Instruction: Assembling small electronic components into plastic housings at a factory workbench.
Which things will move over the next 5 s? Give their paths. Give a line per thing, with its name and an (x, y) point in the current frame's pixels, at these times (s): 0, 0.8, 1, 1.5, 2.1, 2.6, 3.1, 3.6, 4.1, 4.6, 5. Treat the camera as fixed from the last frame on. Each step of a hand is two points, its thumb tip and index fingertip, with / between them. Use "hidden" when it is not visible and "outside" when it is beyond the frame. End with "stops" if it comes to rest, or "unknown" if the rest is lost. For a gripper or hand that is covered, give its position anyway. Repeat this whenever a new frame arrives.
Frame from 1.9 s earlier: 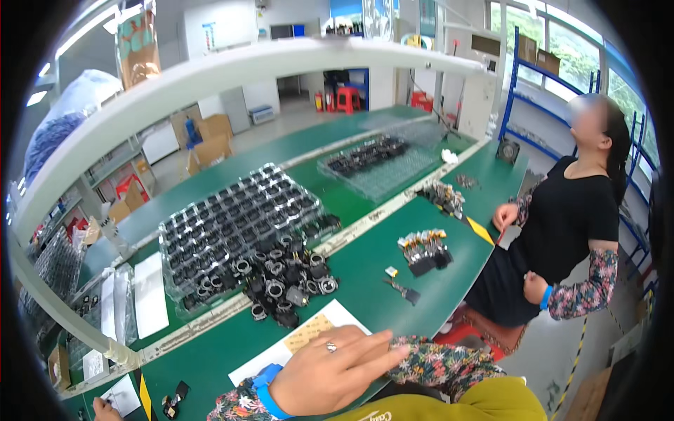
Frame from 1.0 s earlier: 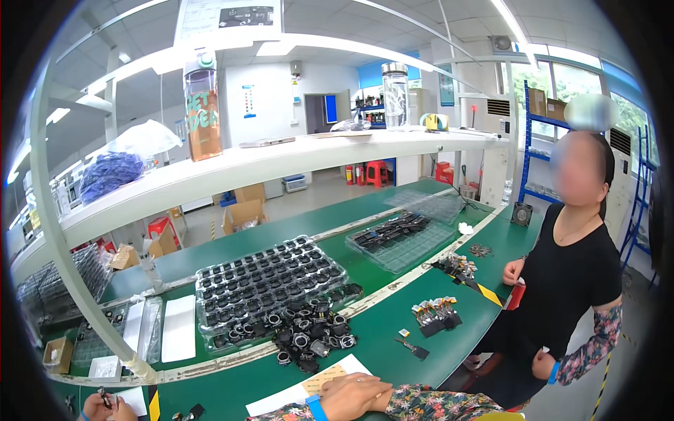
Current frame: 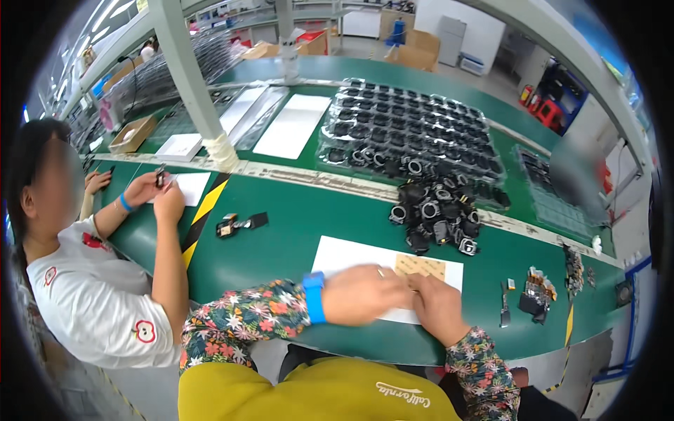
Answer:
black plastic watch housing: (397, 215) (381, 217) (373, 197) (423, 249) (413, 270) (422, 266) (423, 266) (422, 267) (417, 267) (425, 275) (435, 287)
small circuit assembly with battery and black flap: (505, 305) (505, 305) (508, 297) (499, 284) (452, 279) (434, 278) (436, 271) (435, 273) (433, 273) (448, 283) (456, 298)
metal tweezers: hidden (461, 275) (500, 295) (516, 284) (480, 261) (452, 273) (420, 285) (418, 287) (440, 278) (484, 318) (473, 324)
left hand: (388, 302)/(407, 295) (387, 223)/(395, 209) (374, 198)/(381, 190) (423, 235)/(433, 238) (420, 261)/(431, 256) (419, 257)/(429, 252) (419, 253)/(424, 253) (420, 254)/(423, 254) (418, 266)/(419, 259) (426, 273)/(427, 264) (435, 286)/(436, 276)
right hand: (417, 296)/(415, 283) (468, 285)/(472, 279) (499, 304)/(507, 300) (506, 286)/(506, 281) (463, 270)/(462, 253) (443, 286)/(439, 261) (438, 293)/(430, 267) (436, 295)/(429, 268) (444, 288)/(439, 264) (477, 314)/(469, 312) (467, 320)/(464, 316)

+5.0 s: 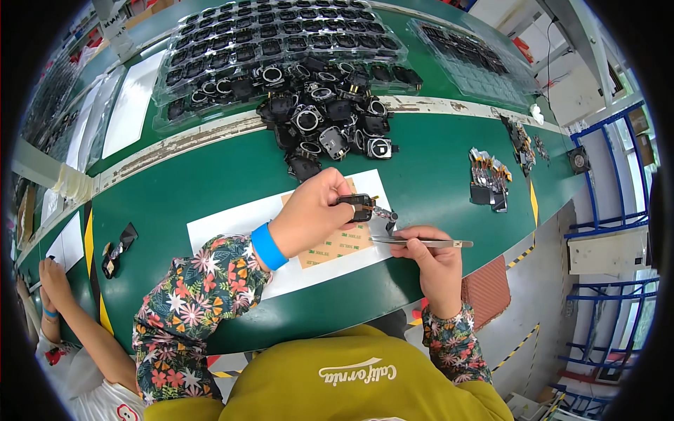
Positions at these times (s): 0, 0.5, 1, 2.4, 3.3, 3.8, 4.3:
black plastic watch housing: (355, 207) (357, 209) (355, 208) (356, 213) (352, 213) (217, 173) (128, 229)
small circuit assembly with battery and black flap: (385, 216) (386, 216) (387, 217) (383, 222) (367, 220) (243, 177) (149, 225)
metal tweezers: (421, 242) (422, 245) (422, 239) (397, 286) (344, 236) (314, 207) (296, 210)
left hand: (351, 210)/(348, 198) (349, 212)/(349, 200) (348, 212)/(348, 200) (351, 221)/(353, 206) (338, 225)/(354, 207) (208, 187)/(213, 164) (121, 231)/(119, 230)
right hand: (411, 239)/(404, 234) (413, 239)/(406, 233) (424, 232)/(413, 223) (386, 250)/(382, 239) (364, 218)/(376, 210) (327, 221)/(332, 199) (373, 205)/(370, 186)

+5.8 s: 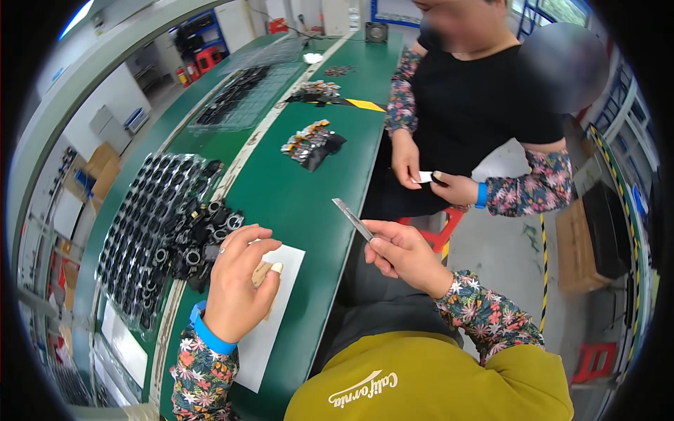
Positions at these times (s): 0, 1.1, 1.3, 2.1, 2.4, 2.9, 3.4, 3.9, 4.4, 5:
slim metal utility knife: (356, 222) (457, 229) (458, 220) (462, 213) (473, 203) (460, 190) (458, 187) (461, 185) (463, 190) (463, 191)
white clothing tag: (424, 177) hidden hidden (431, 189) (438, 192) (447, 194) (449, 196) stops
left hand: (265, 271)/(274, 246) (423, 191)/(426, 185) (421, 193)/(424, 185) (420, 191)/(423, 191) (433, 194)/(431, 194) (446, 200)/(448, 201) (449, 198)/(451, 200) stops
right hand: (373, 243)/(357, 224) (456, 242)/(450, 232) (457, 234)/(453, 224) (465, 227)/(459, 215) (474, 217)/(467, 205) (471, 203)/(467, 198) (467, 196)/(466, 190) (471, 198)/(468, 191) stops

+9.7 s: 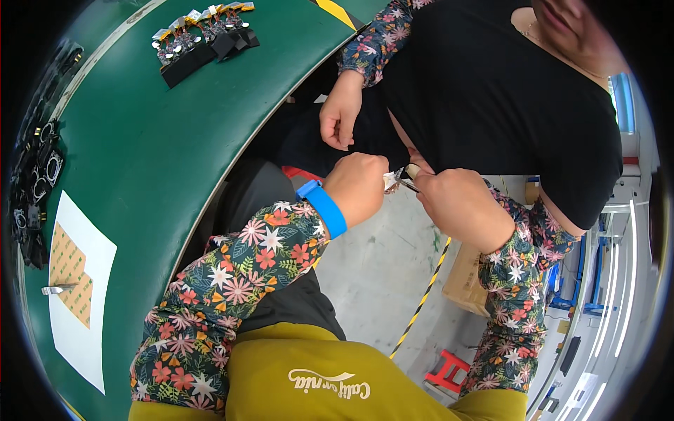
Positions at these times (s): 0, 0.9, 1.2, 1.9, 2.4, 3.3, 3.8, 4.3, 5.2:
slim metal utility knife: (408, 185) (388, 244) (393, 255) (406, 258) (401, 260) (399, 264) (397, 264) (400, 266) (416, 195)
white clothing tag: (391, 181) (359, 182) (376, 172) hidden hidden hidden hidden hidden hidden
left hand: (378, 181)/(378, 178) (352, 179)/(360, 176) (372, 175)/(377, 179) (387, 171)/(393, 170) (389, 173)/(386, 168) (394, 175)/(392, 177) (397, 169)/(394, 171) (390, 168)/(390, 171) (396, 183)/(396, 185)
right hand: (425, 195)/(433, 195) (406, 254)/(412, 253) (406, 268)/(410, 265) (416, 272)/(415, 268) (414, 274)/(411, 270) (408, 279)/(407, 273) (409, 279)/(405, 275) (411, 279)/(407, 274) (424, 217)/(428, 207)

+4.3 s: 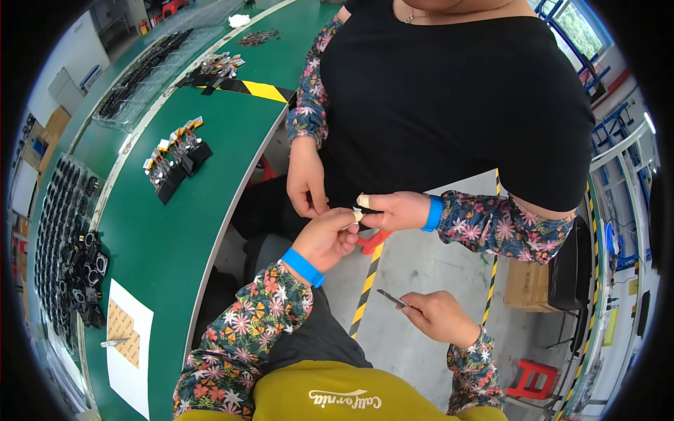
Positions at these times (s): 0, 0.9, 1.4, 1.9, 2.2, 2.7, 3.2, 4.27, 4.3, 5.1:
slim metal utility knife: (395, 300) (381, 231) (386, 231) (384, 232) (381, 230) (382, 231) (380, 229) (382, 226) (382, 226) (358, 305)
left hand: (353, 214)/(356, 216) (365, 224)/(368, 226) (370, 225)/(371, 225) (370, 229)/(370, 226) (370, 231)/(369, 228) (368, 231)/(368, 230) (370, 228)/(368, 228) (368, 224)/(368, 221) (368, 224)/(367, 222) (321, 252)/(322, 250)
right hand: (409, 310)/(404, 306) (396, 249)/(397, 238) (399, 247)/(400, 235) (398, 250)/(401, 239) (403, 251)/(399, 237) (404, 251)/(399, 232) (397, 243)/(399, 242) (403, 241)/(403, 239) (402, 240)/(402, 238) (373, 316)/(368, 310)

